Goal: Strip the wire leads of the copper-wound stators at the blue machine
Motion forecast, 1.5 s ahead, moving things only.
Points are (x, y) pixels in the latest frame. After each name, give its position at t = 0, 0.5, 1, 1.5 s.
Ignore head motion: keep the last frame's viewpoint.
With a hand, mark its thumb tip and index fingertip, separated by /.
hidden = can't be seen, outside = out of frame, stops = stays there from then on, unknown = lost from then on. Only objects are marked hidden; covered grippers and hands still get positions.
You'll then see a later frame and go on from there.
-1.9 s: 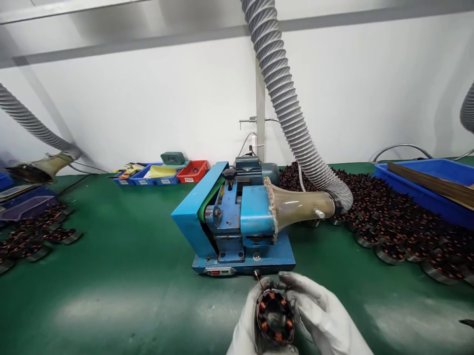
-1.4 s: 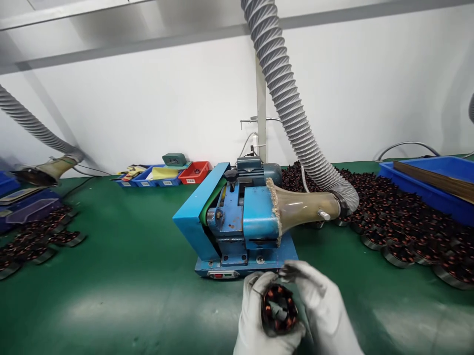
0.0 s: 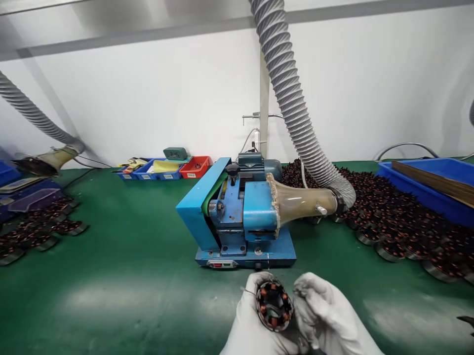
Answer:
copper-wound black stator: (274, 305) (282, 311) (288, 327) hidden
left hand: (297, 313)/(278, 279) (274, 293)/(290, 294) (270, 283)/(296, 293) unknown
right hand: (304, 284)/(295, 289) (301, 274)/(304, 299) (321, 276)/(311, 289) (322, 258)/(317, 254)

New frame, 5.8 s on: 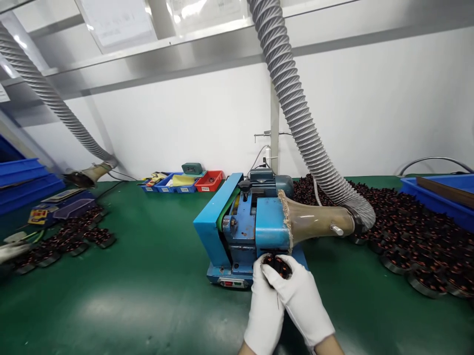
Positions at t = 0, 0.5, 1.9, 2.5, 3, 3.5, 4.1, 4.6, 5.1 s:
copper-wound black stator: (276, 268) (277, 266) (292, 348) (281, 336) outside (300, 350) (278, 272) (278, 276) (281, 276)
left hand: (278, 271)/(269, 257) (278, 265)/(270, 253) outside/(285, 308) (261, 340)/(280, 317) unknown

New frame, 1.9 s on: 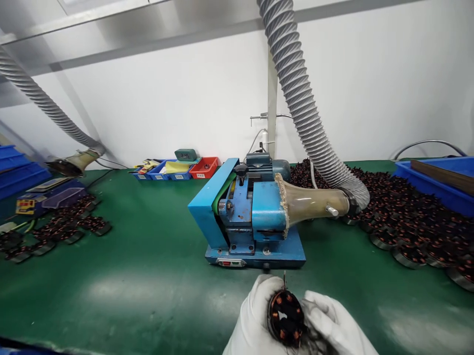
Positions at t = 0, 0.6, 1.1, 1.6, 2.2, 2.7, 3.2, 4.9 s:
copper-wound black stator: (286, 317) (276, 307) (292, 323) (294, 318) (274, 252) (274, 255) (277, 256) (284, 324)
left hand: (300, 328)/(280, 283) (257, 311)/(275, 291) unknown

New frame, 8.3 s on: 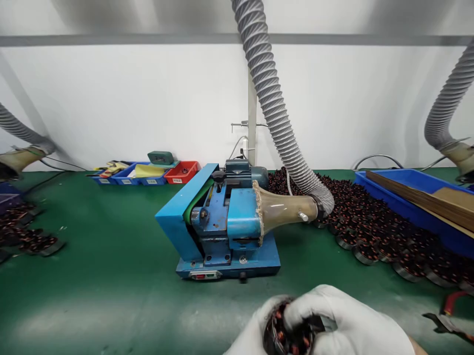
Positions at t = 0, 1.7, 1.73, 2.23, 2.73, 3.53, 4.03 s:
copper-wound black stator: (289, 331) (249, 318) (249, 320) (263, 332) (256, 277) (249, 261) (248, 280)

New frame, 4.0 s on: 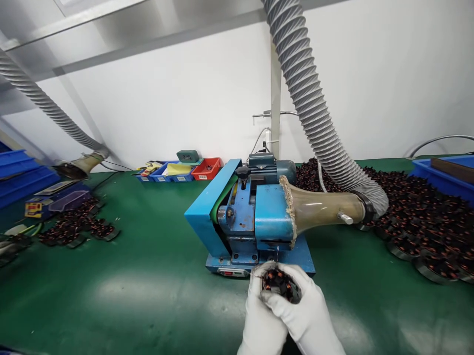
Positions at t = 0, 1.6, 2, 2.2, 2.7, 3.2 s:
copper-wound black stator: (279, 286) (288, 346) (288, 338) (295, 353) (283, 298) (276, 265)
left hand: (279, 283)/(274, 269) outside/(292, 327) unknown
right hand: (266, 290)/(270, 270) (307, 322)/(311, 338) (296, 326)/(298, 327) (333, 295)/(321, 295) (332, 273)/(325, 265) (268, 259)/(271, 248)

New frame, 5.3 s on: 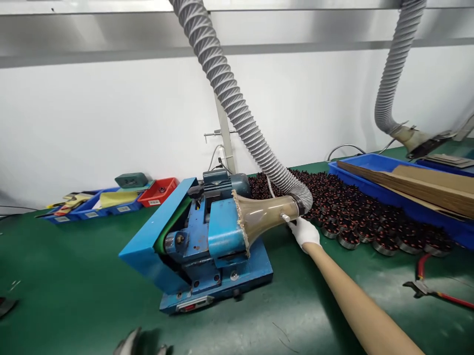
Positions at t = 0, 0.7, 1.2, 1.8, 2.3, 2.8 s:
copper-wound black stator: hidden outside (252, 349) (238, 274) (246, 328) (247, 346)
right hand: (288, 223)/(290, 222) (272, 348)/(266, 326) (277, 287)/(275, 288) (224, 271)/(231, 268) (243, 342)/(242, 299) unknown

